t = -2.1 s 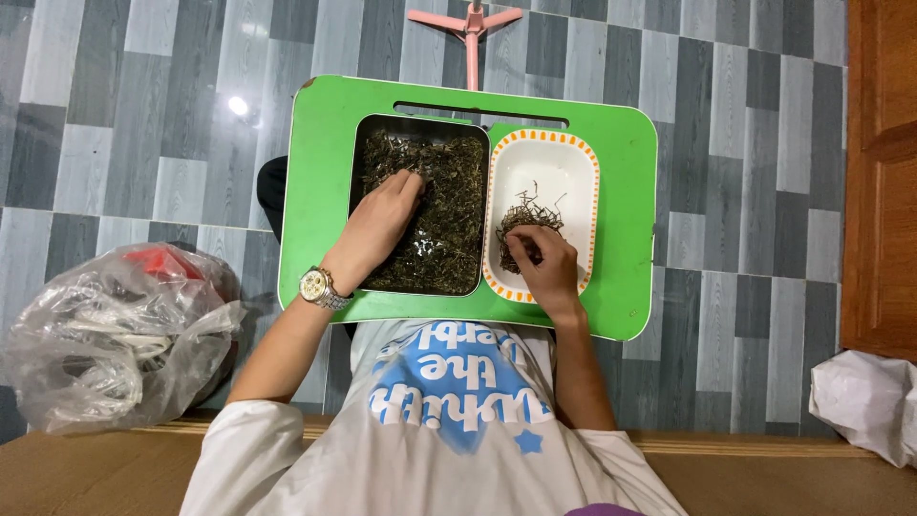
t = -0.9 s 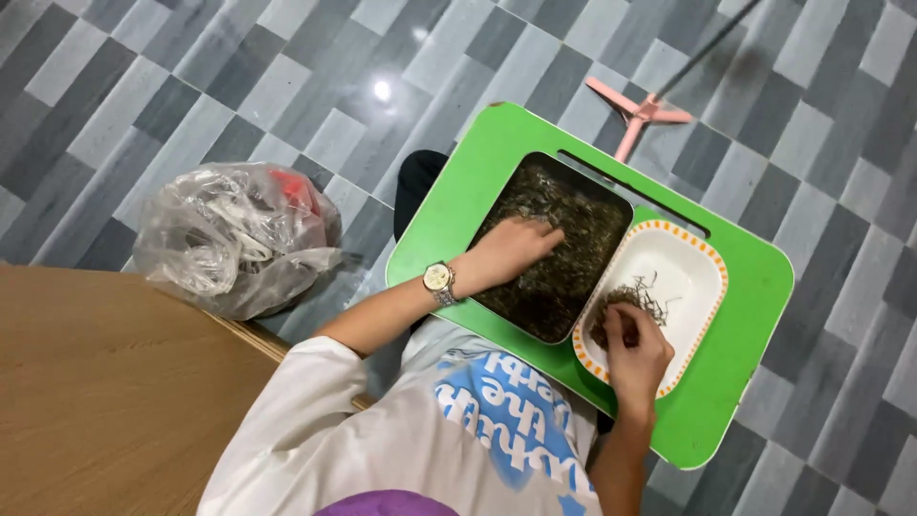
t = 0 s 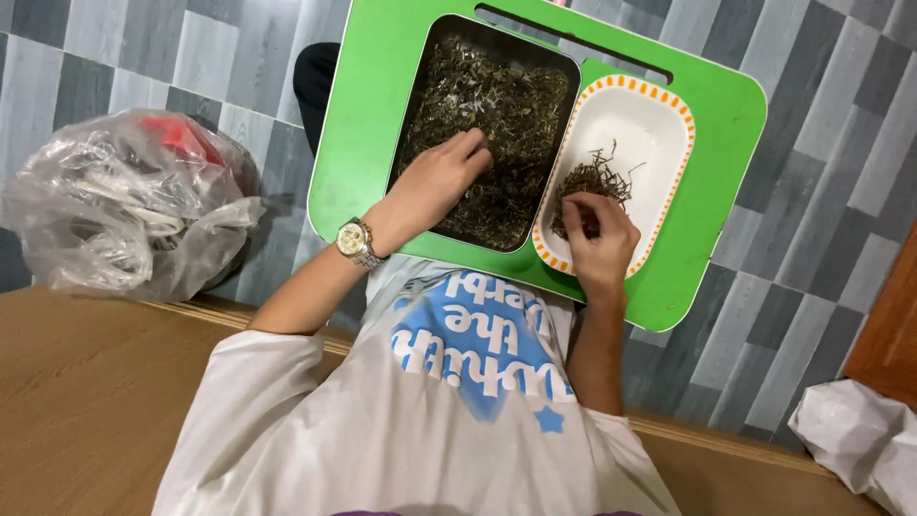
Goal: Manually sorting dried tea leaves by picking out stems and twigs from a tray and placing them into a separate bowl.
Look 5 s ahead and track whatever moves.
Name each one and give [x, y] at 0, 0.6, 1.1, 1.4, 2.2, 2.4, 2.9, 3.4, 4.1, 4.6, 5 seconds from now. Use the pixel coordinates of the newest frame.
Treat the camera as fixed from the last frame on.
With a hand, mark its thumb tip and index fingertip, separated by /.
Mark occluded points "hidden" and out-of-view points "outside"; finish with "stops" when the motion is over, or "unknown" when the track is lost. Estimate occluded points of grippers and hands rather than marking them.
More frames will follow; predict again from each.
left hand: [475, 170]/[478, 172] [476, 77]/[477, 80] [456, 92]/[470, 91] [463, 107]/[468, 111] [530, 215]/[539, 207] [522, 218]/[539, 208] [481, 183]/[482, 182] [450, 181]/[456, 155] [462, 176]/[461, 153] [466, 172]/[458, 162] [462, 170]/[467, 155]
right hand: [566, 201]/[569, 198] [571, 205]/[571, 200] [565, 208]/[565, 201] [563, 208]/[562, 200] [529, 210]/[538, 217] [526, 214]/[532, 213] [587, 212]/[592, 201] [536, 163]/[545, 145] [475, 95]/[478, 80] [492, 105]/[492, 105] [532, 166]/[525, 158]

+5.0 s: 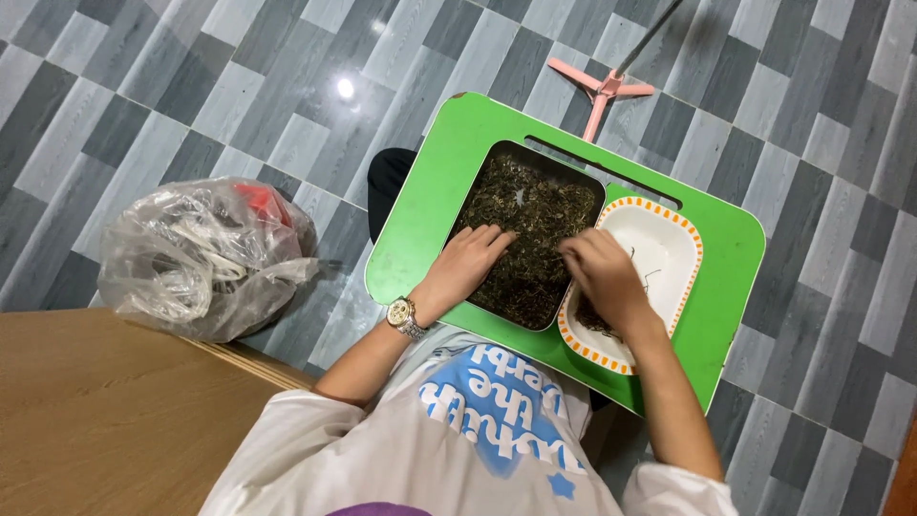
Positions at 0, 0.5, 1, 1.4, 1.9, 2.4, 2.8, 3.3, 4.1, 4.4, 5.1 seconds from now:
left hand: [505, 252]/[510, 240] [512, 260]/[502, 257] [516, 265]/[503, 262] [516, 256]/[509, 260] [513, 234]/[506, 238] [501, 183]/[520, 176] [512, 189]/[525, 191] [513, 196]/[530, 188] [523, 285]/[528, 282] [528, 291]/[517, 296] [528, 298]/[524, 298]
right hand: [565, 255]/[560, 248] [616, 307]/[630, 309] [620, 300]/[619, 292] [620, 301]/[623, 293] [610, 304]/[615, 299] [602, 306]/[604, 301] [598, 304]/[601, 300] [597, 302]/[600, 298] [528, 283]/[534, 278] [529, 291]/[529, 281] [614, 304]/[617, 300]

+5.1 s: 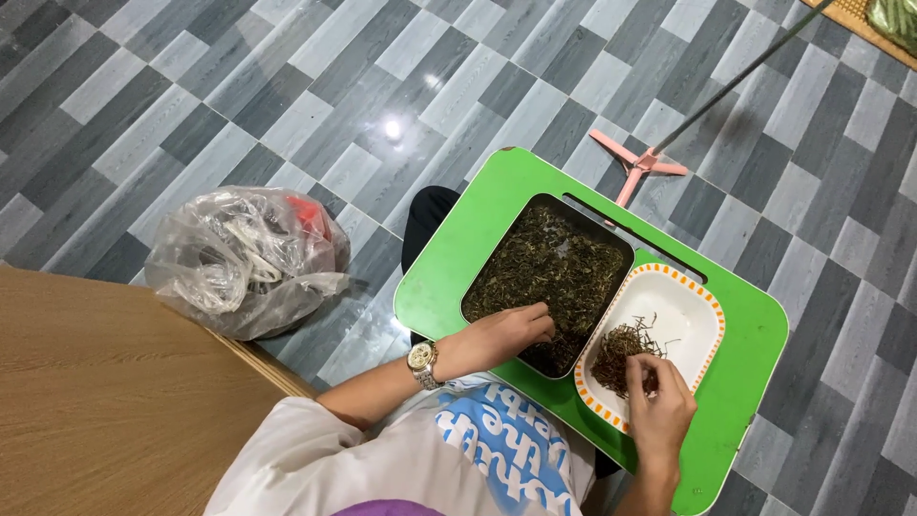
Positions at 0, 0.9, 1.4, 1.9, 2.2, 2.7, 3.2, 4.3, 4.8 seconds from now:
left hand: [549, 340]/[544, 340] [556, 338]/[545, 335] [549, 337]/[544, 325] [549, 332]/[537, 330] [539, 322]/[526, 329] [508, 328]/[524, 284] [536, 298]/[534, 293] [558, 336]/[547, 334] [553, 346]/[556, 336]
right hand: [631, 362]/[634, 359] [586, 349]/[593, 349] [548, 328]/[558, 326] [581, 334]/[581, 334] [584, 332]/[585, 330] [652, 366]/[654, 380] [580, 355]/[592, 355] [559, 340]/[569, 348] [553, 344]/[560, 336]

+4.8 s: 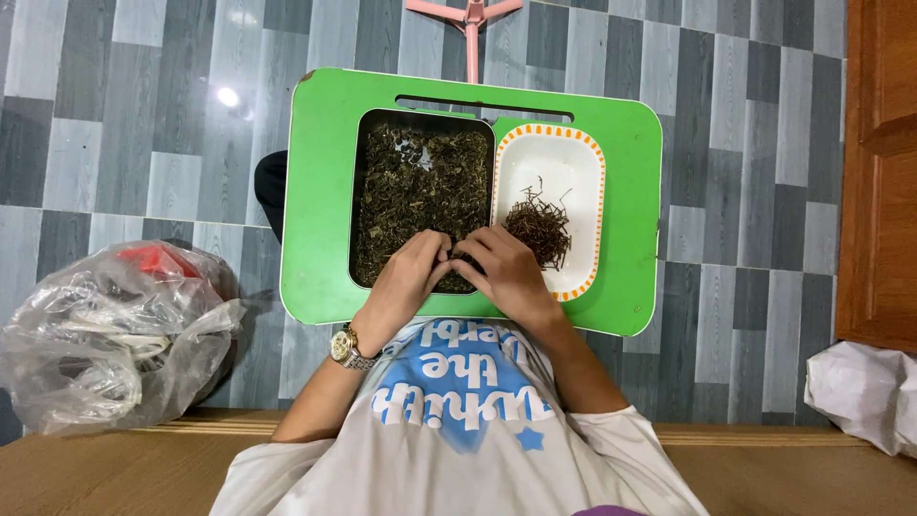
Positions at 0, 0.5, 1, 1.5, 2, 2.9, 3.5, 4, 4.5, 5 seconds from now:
left hand: [451, 264]/[448, 254] [434, 276]/[424, 260] [414, 267]/[414, 247] [419, 238]/[405, 243] [410, 164]/[412, 160] [405, 174]/[414, 167] [445, 254]/[441, 240] [469, 275]/[463, 266] [412, 260]/[399, 215] [399, 247]/[411, 233]
right hand: [452, 261]/[455, 250] [490, 246]/[495, 245] [558, 231]/[556, 226] [534, 230]/[537, 228] [519, 229]/[522, 228] [509, 237]/[512, 231] [474, 257]/[479, 250] [468, 265]/[472, 266] [530, 245]/[530, 232] [443, 252]/[448, 225]

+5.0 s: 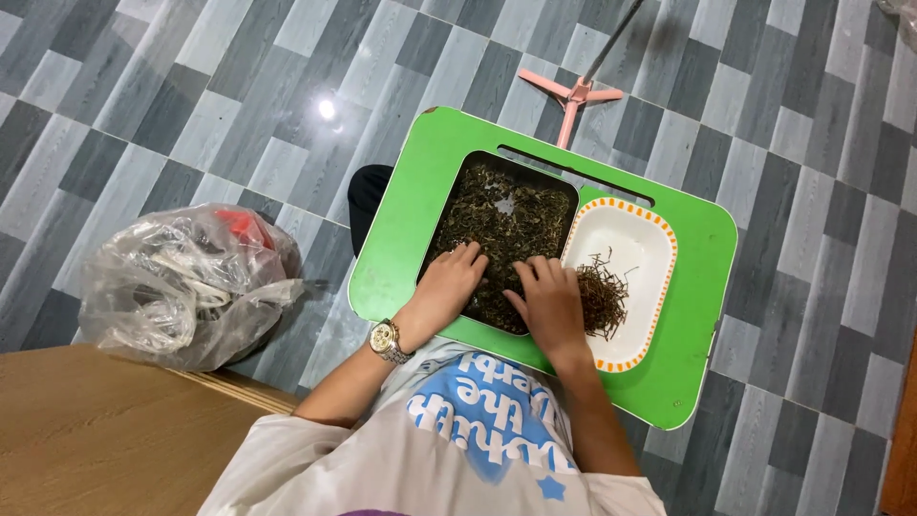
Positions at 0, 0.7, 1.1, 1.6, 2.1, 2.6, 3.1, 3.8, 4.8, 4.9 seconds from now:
left hand: [468, 275]/[483, 265] [497, 282]/[489, 278] [493, 280]/[488, 280] stops
right hand: [505, 291]/[518, 267] [506, 286]/[503, 278] stops

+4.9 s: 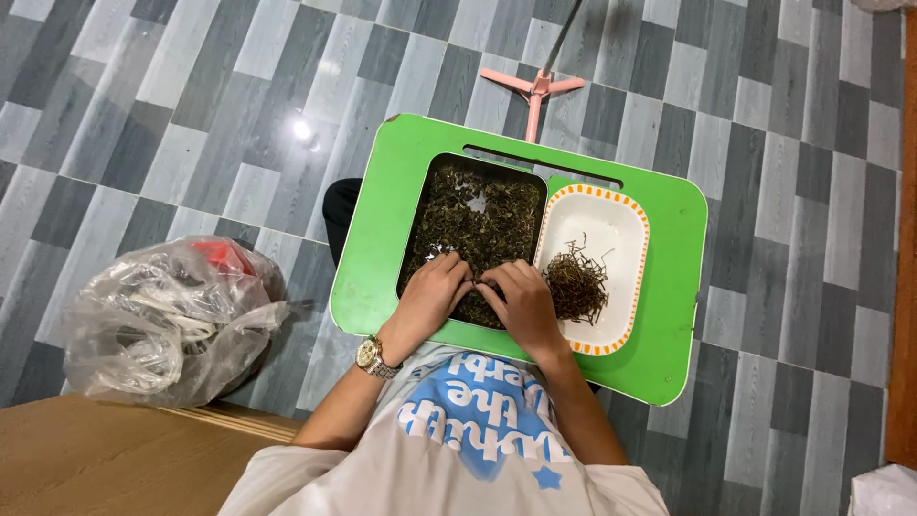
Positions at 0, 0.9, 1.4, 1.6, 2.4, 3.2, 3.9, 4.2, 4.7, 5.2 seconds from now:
left hand: [474, 284]/[466, 284] [477, 283]/[467, 284] [476, 284]/[469, 283] [478, 284]/[470, 283] [480, 281]/[482, 280] [486, 290]/[493, 282] [483, 286]/[485, 282] stops

